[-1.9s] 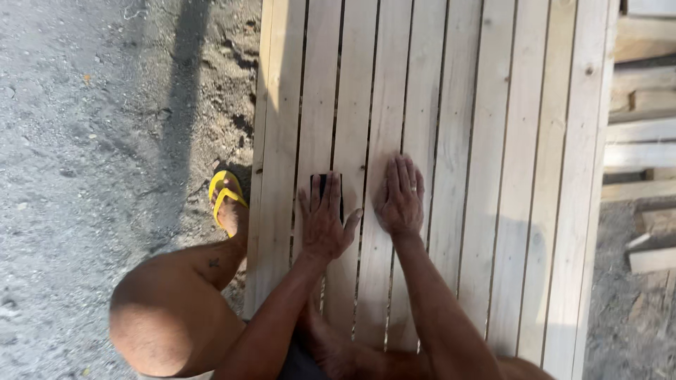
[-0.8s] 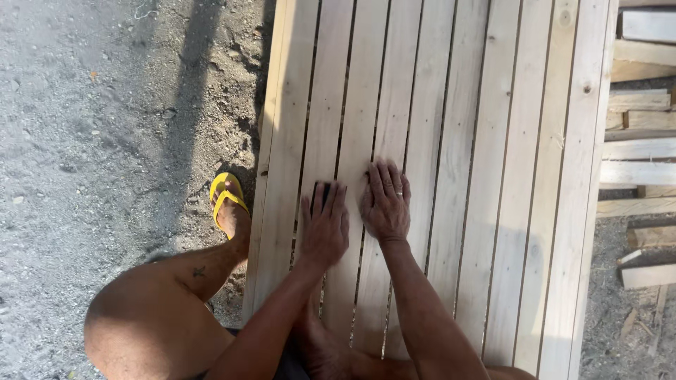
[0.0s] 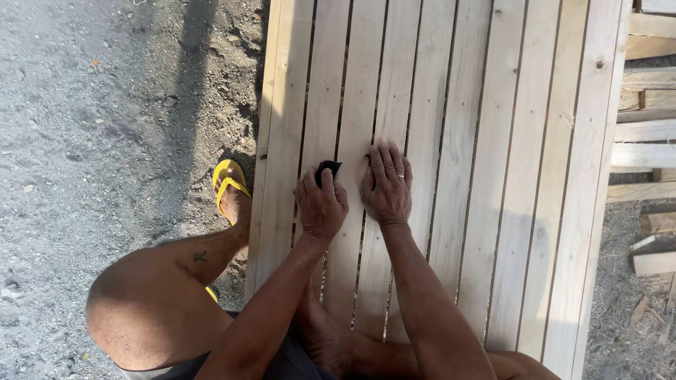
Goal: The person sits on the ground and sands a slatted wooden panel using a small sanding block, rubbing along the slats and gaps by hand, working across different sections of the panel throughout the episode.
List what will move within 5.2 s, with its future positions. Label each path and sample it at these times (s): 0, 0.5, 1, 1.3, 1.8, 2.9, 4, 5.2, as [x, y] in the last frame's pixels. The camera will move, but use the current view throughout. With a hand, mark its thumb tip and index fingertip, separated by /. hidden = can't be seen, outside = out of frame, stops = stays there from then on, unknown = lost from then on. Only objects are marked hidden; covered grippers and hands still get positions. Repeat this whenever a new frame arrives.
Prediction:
black sandpaper piece: [326, 174] [343, 114] [340, 123] [341, 133] [303, 126] [316, 100] [317, 178] [390, 191]
left hand: [334, 183]/[327, 170] [354, 122]/[344, 113] [349, 132]/[339, 114] [348, 145]/[336, 126] [308, 140]/[297, 116] [320, 113]/[310, 93] [323, 194]/[312, 173] [370, 189]/[362, 157]
right hand: [369, 169]/[374, 143] [371, 171]/[377, 147] [370, 171]/[376, 148] [369, 170]/[375, 146] [373, 170]/[378, 146] [333, 172]/[337, 147] [342, 167]/[363, 144] [398, 211]/[399, 179]

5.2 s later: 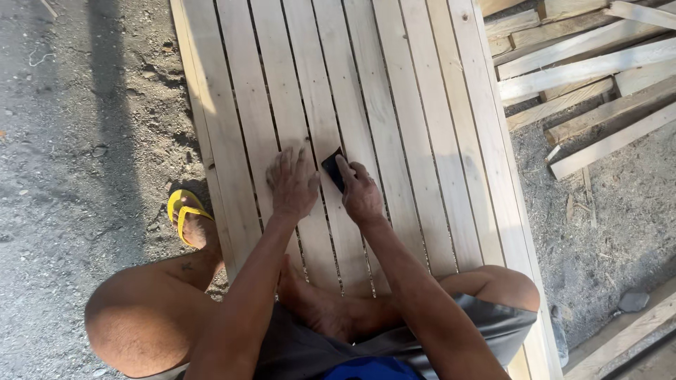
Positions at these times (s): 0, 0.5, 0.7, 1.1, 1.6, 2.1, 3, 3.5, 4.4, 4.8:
black sandpaper piece: [336, 169] [362, 156] [363, 143] [371, 143] [371, 148] [379, 180] [370, 128] [371, 142] [366, 116] [380, 191]
left hand: [318, 173]/[302, 147] [322, 182]/[301, 155] [327, 177]/[309, 153] [347, 176]/[336, 148] stops
right hand: [349, 185]/[340, 156] [348, 167]/[365, 152] [355, 157]/[360, 143] [365, 153]/[368, 139] [367, 158]/[368, 146] [375, 187]/[380, 180] [365, 123]/[364, 118] [366, 136]/[367, 132] [362, 106]/[366, 105] [378, 184]/[378, 182]

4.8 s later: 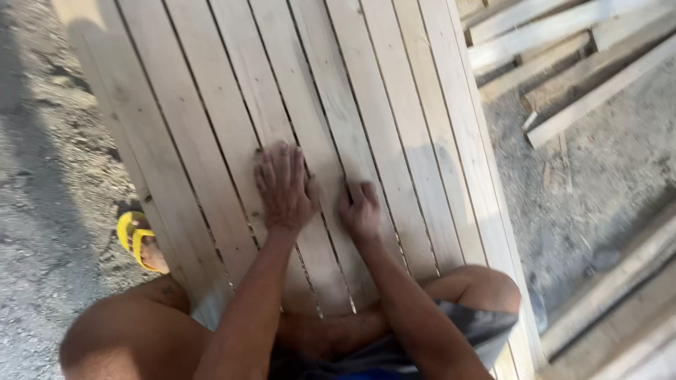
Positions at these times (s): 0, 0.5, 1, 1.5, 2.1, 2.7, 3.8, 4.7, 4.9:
black sandpaper piece: [349, 192] [337, 151] [333, 126] [303, 189] [280, 146] [290, 190] [251, 97] [253, 95] [283, 160]
left hand: [314, 179]/[296, 148] [314, 177]/[296, 146] [316, 180]/[297, 145] [257, 175]/[229, 147] [255, 179]/[233, 151] [256, 184]/[235, 157] [251, 185]/[231, 159] [252, 182]/[230, 156] [253, 174]/[231, 147]
right hand: [346, 185]/[346, 182] [329, 141]/[329, 135] [325, 119]/[333, 121] [295, 186]/[299, 179] [268, 141]/[272, 139] [277, 188]/[276, 177] [237, 88]/[240, 81] [241, 86]/[245, 85] [276, 153]/[277, 145]

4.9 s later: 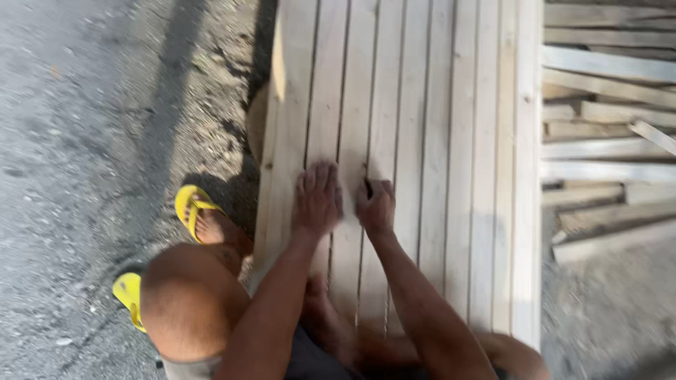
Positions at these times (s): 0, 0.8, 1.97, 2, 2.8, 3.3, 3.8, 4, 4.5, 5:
black sandpaper piece: [368, 188] [319, 157] [306, 53] [296, 73] [280, 41] [284, 40] [304, 142] [315, 88] [334, 110] [365, 138]
left hand: [342, 189]/[333, 161] [297, 140]/[270, 116] [266, 79]/[270, 92] [264, 80]/[269, 92] [270, 90]/[268, 100] [274, 97]/[275, 108] [258, 83]/[264, 104] [256, 80]/[260, 102] [254, 82]/[260, 106] [255, 73]/[256, 93]
right hand: [365, 180]/[367, 175] [313, 152]/[324, 143] [304, 69]/[310, 57] [298, 80]/[301, 65] [282, 44]/[283, 13] [277, 44]/[269, 16] [299, 146]/[292, 119] [318, 88]/[317, 67] [333, 121]/[335, 88] [372, 146]/[365, 118]

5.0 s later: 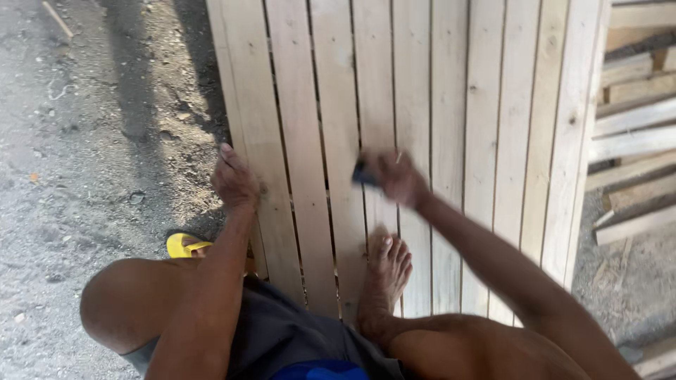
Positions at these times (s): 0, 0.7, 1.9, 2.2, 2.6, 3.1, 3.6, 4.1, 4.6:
black sandpaper piece: [367, 173] [354, 160] [366, 165] [363, 184] [363, 178] [364, 172] [367, 158] [369, 160] [364, 82]
left hand: [225, 144]/[235, 149] [313, 169]/[294, 134] [305, 186]/[287, 153] [305, 187]/[286, 154] [305, 188]/[287, 154] [306, 188]/[288, 154] [306, 186]/[287, 153] [331, 160]/[316, 125] [329, 160]/[317, 125]
right hand: [377, 177]/[363, 151] [367, 156]/[374, 136] [346, 169]/[371, 157] [347, 183]/[368, 173] [347, 182]/[367, 168] [357, 184]/[362, 162] [360, 166]/[365, 154] [360, 162]/[365, 152] [356, 90]/[358, 83]

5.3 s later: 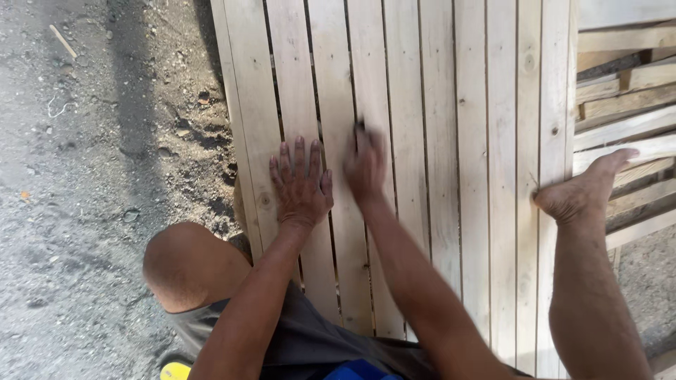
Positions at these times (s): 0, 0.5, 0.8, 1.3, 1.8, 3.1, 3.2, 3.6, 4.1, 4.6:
black sandpaper piece: [361, 131] [364, 105] [385, 212] [378, 184] [369, 147] [412, 193] [412, 196] [386, 138] [385, 117] [388, 127]
right hand: [353, 137]/[355, 127] [357, 105]/[378, 89] [370, 213]/[396, 188] [367, 190]/[388, 162] [359, 157]/[374, 127] [395, 202]/[403, 178] [401, 206]/[408, 189] [380, 153]/[384, 139] [381, 130]/[384, 114] [383, 141]/[389, 122]

